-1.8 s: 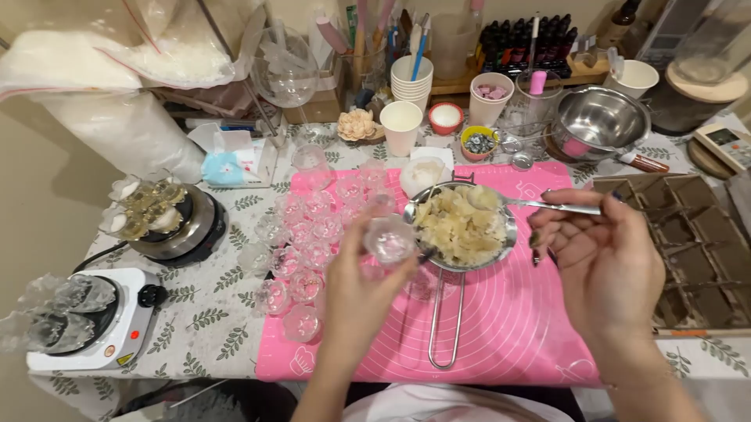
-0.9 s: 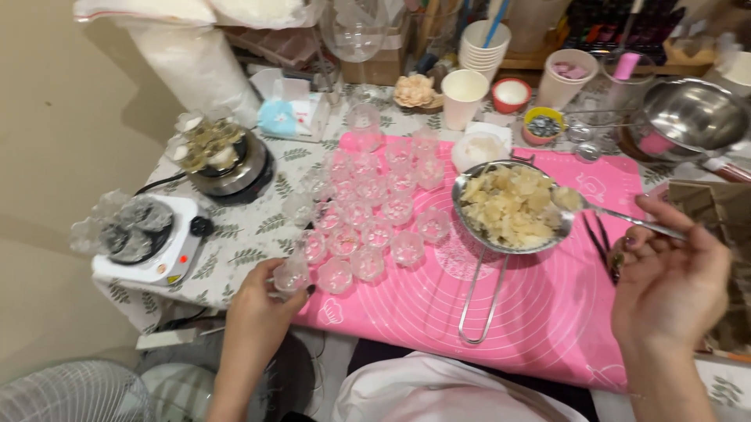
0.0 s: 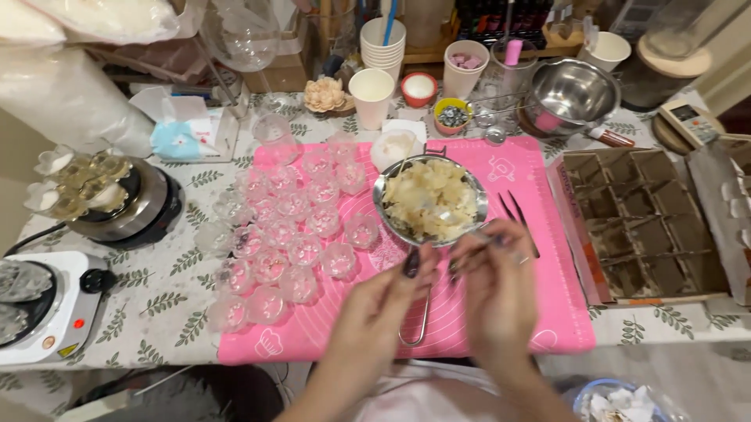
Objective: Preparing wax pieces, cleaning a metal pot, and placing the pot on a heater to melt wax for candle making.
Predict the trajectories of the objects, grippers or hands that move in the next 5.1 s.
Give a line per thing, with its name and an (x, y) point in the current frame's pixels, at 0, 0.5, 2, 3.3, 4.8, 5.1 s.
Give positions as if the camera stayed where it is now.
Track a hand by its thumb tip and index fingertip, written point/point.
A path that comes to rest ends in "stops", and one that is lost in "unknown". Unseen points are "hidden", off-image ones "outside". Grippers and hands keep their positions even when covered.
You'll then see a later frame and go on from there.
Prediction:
metal spoon: (472, 232) (354, 223) (410, 222) (417, 230) (417, 224) (417, 214)
flat wooden stick: hidden (412, 149) (442, 206) (458, 208) hidden (483, 196)
left hand: (413, 274)/(436, 259) (366, 240)/(391, 235) (407, 245)/(425, 255) (410, 255)/(435, 260) (410, 250)/(434, 250) (399, 239)/(411, 238)
right hand: (496, 244)/(488, 231) (445, 134)/(428, 117) (479, 234)/(473, 212) (488, 231)/(483, 215) (495, 236)/(492, 219) (513, 227)/(510, 209)

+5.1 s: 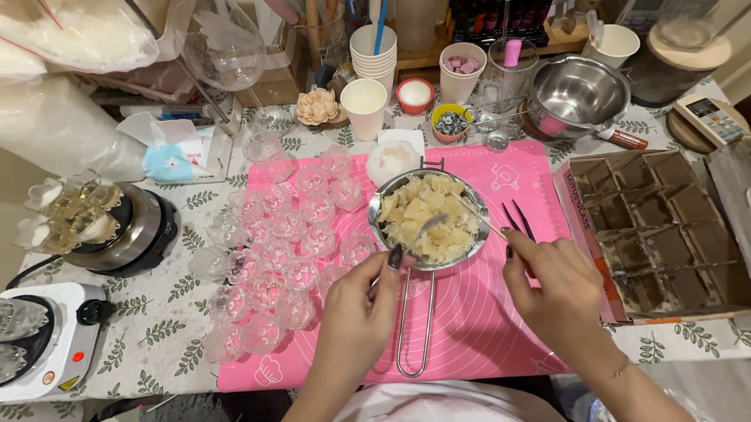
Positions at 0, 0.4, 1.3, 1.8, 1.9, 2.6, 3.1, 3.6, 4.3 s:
metal spoon: (411, 240) (402, 231) (399, 232) (369, 227) (367, 229) (432, 241) (415, 240) (412, 236) (399, 229)
flat wooden stick: (481, 218) (455, 226) (497, 175) (506, 185) (501, 188) (465, 223) (471, 211) (472, 217) (471, 217)
left hand: (393, 269)/(406, 266) (391, 261)/(393, 256) (377, 257)/(384, 259) (354, 256)/(352, 244) (352, 260)/(350, 248) (406, 272)/(408, 266) (395, 273)/(391, 262) (394, 268)/(390, 259) (383, 258)/(379, 251)
right hand: (515, 250)/(510, 233) (496, 267)/(490, 246) (547, 185)/(539, 178) (550, 214)/(534, 200) (547, 213)/(533, 197) (501, 240)/(483, 229) (513, 233)/(498, 225) (520, 238)/(501, 233) (519, 237)/(501, 234)

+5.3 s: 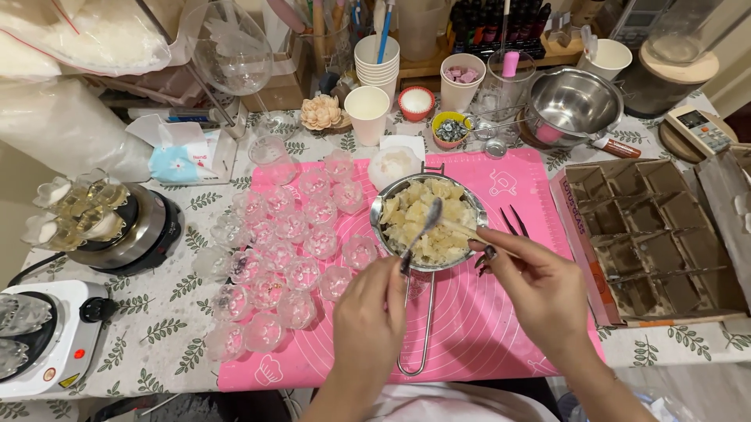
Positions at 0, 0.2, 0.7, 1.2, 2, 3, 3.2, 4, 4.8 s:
metal spoon: (417, 238) (434, 247) (423, 236) (435, 240) (416, 238) (396, 217) (395, 223) (399, 217) (431, 251)
flat wooden stick: (462, 231) (456, 229) (463, 223) (459, 220) (466, 215) (477, 29) (483, 42) hidden hidden
left hand: (395, 271)/(393, 262) (416, 278)/(412, 271) (404, 266)/(400, 257) (417, 272)/(413, 264) (404, 270)/(398, 261) (379, 239)/(383, 242) (374, 245)/(378, 244) (377, 247)/(380, 254) (435, 267)/(460, 266)
right hand: (496, 254)/(485, 229) (493, 257)/(481, 233) (502, 253)/(490, 234) (499, 250)/(486, 231) (506, 239)/(494, 221) (514, 7)/(501, 14) (502, 22)/(504, 21) (516, 69)/(516, 33) (466, 311)/(459, 287)

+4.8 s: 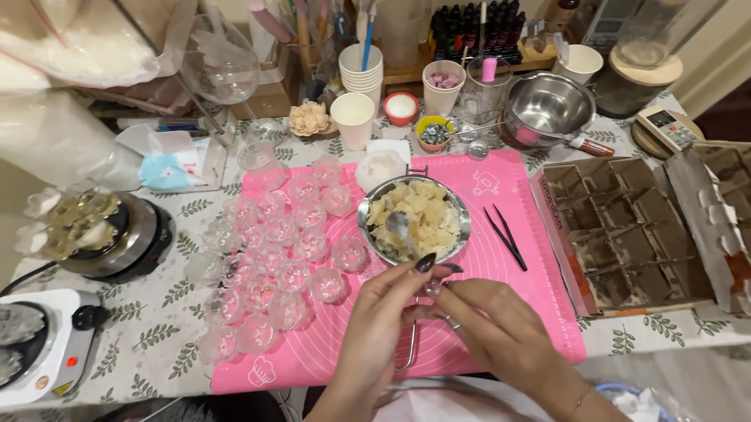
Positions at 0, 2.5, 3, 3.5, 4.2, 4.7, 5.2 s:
metal spoon: (414, 256) (481, 178) stops
white tissue: hidden (94, 116) (62, 45) (321, 303) (424, 267) (431, 257) (437, 341)
left hand: (418, 271)/(442, 269) (120, 103)/(115, 98) (74, 76)/(56, 59) (315, 333)/(326, 307) (338, 372)/(339, 356) (348, 364)/(360, 333) (378, 398)/(401, 387)

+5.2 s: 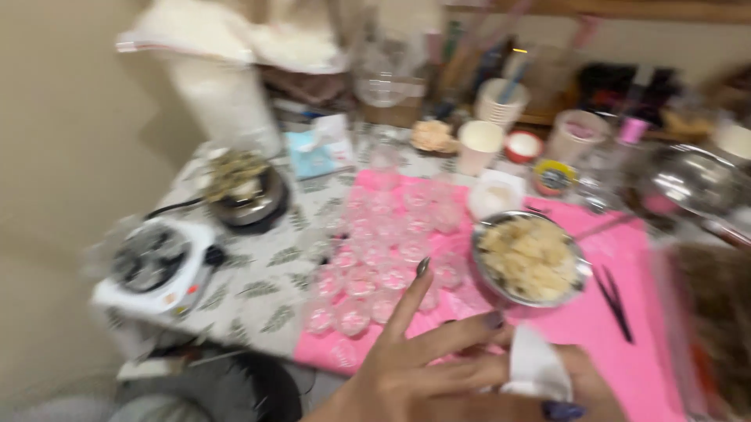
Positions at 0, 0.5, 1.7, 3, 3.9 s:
white tissue: (536, 366) (351, 289) (542, 174) (396, 284) (398, 275)
black tweezers: (615, 304) (615, 304) (603, 295) (577, 259) (568, 342)
left hand: (484, 393)/(511, 390) (388, 284)/(386, 284) (596, 178)/(596, 177) (433, 272)/(435, 264) (431, 269)/(432, 258)
right hand: (514, 397)/(491, 367) (639, 317)/(651, 298) (595, 299)/(603, 283) (568, 265)/(568, 251) (578, 342)/(577, 325)

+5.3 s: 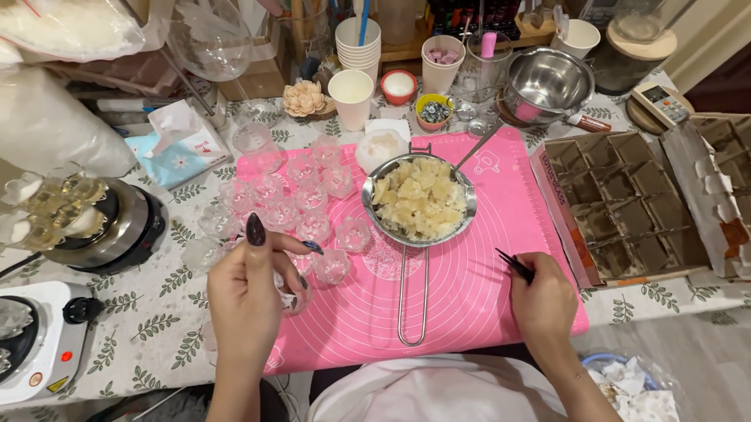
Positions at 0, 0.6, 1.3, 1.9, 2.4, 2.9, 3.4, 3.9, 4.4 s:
white tissue: (283, 291) (242, 247) (419, 127) (505, 69) (498, 62) (514, 41) (321, 45) outside (79, 421)
black tweezers: (515, 265) (452, 215) (647, 215) (618, 174) (565, 139) (489, 131) hidden hidden hidden
empty steel melting pot: (548, 83) (548, 83) (550, 63) (568, 58) (555, 62) (591, 31) outside (78, 272) (132, 227)
round wooden coaster: hidden hidden hidden hidden (526, 100) (545, 80) (531, 61) (393, 108) (393, 108)
left hand: (256, 234)/(301, 255) (265, 231)/(253, 206) (460, 101)/(460, 91) (513, 94)/(497, 85) (513, 87)/(498, 86) (529, 70)/(508, 66) (378, 71)/(374, 50) (105, 410)/(112, 374) (87, 368)/(101, 386)
right hand: (520, 267)/(526, 260) (461, 219)/(453, 195) (661, 218)/(633, 202) (621, 192)/(607, 176) (572, 152)/(570, 125) (516, 134)/(514, 137) (520, 110)/(522, 111) unknown

